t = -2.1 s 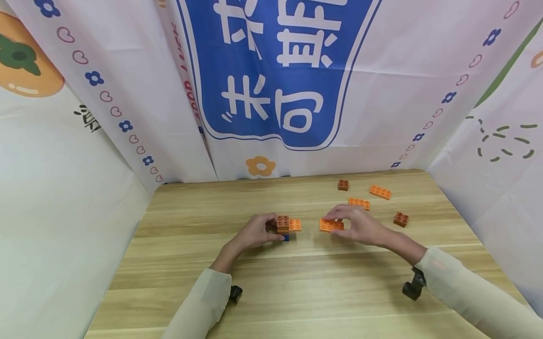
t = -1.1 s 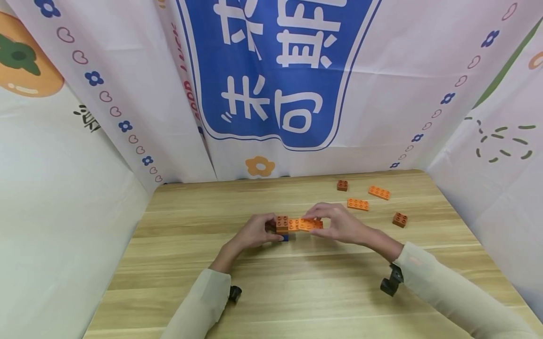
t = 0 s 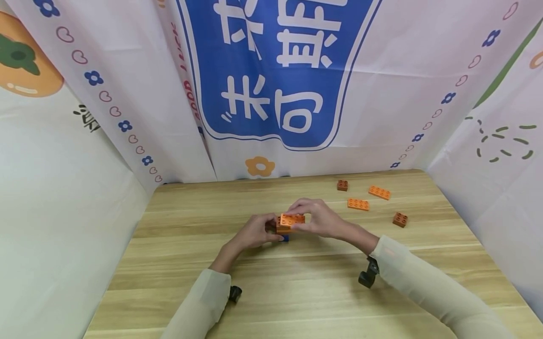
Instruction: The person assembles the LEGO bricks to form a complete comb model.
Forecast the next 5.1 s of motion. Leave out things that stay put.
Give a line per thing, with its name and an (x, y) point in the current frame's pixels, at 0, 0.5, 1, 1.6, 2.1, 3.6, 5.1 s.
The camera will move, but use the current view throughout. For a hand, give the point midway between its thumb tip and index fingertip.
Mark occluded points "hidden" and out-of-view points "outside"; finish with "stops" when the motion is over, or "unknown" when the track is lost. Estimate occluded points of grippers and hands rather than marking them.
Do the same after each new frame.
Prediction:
right hand: (281, 222) (277, 221) (276, 221) (276, 221) (276, 221) (290, 219) (328, 197)

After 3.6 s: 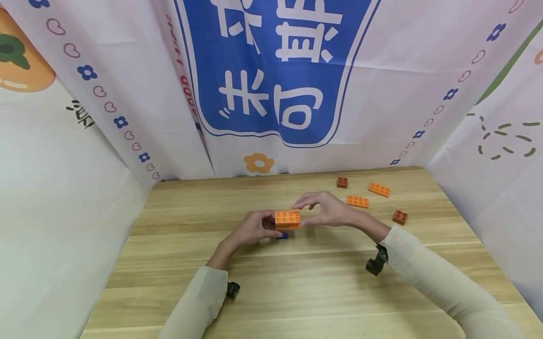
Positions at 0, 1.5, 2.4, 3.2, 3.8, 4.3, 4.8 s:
right hand: (289, 217) (327, 194) (336, 184) (334, 184) (333, 186) (330, 187) (327, 188)

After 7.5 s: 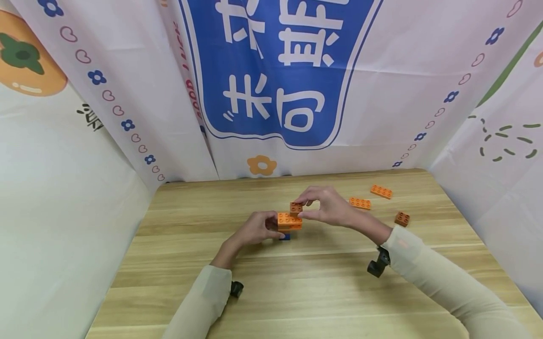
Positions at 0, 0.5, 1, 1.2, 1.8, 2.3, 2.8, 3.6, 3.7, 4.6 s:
brown 2x2 LEGO brick: (296, 208) (290, 212) (286, 213) stops
right hand: (288, 210) (282, 214) (278, 215) (277, 215) (276, 215) (275, 216) (275, 216) (276, 215) (277, 214) (305, 210)

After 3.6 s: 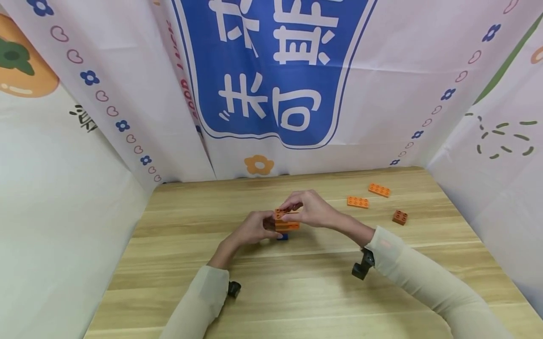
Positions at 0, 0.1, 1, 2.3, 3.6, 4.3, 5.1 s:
right hand: (273, 215) (274, 214) (303, 210) (336, 203) (347, 202) (347, 203) (343, 202)

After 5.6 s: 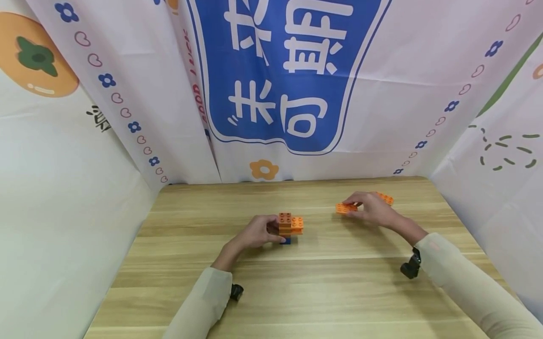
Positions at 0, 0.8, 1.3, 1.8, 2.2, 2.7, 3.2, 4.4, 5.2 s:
orange 2x4 LEGO plate: (347, 208) (332, 210) (323, 211) (313, 211) (305, 212) (296, 214) (293, 215) stops
right hand: (337, 209) (322, 212) (313, 213) (303, 214) (295, 214) (286, 216) stops

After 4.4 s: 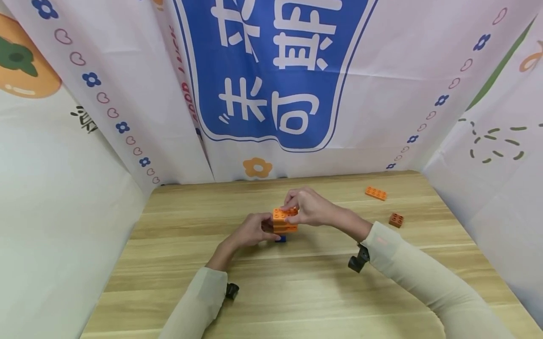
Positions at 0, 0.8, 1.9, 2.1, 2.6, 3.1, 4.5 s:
right hand: (276, 215) (275, 215) (306, 217) (313, 217) (335, 217) (353, 218) (383, 222)

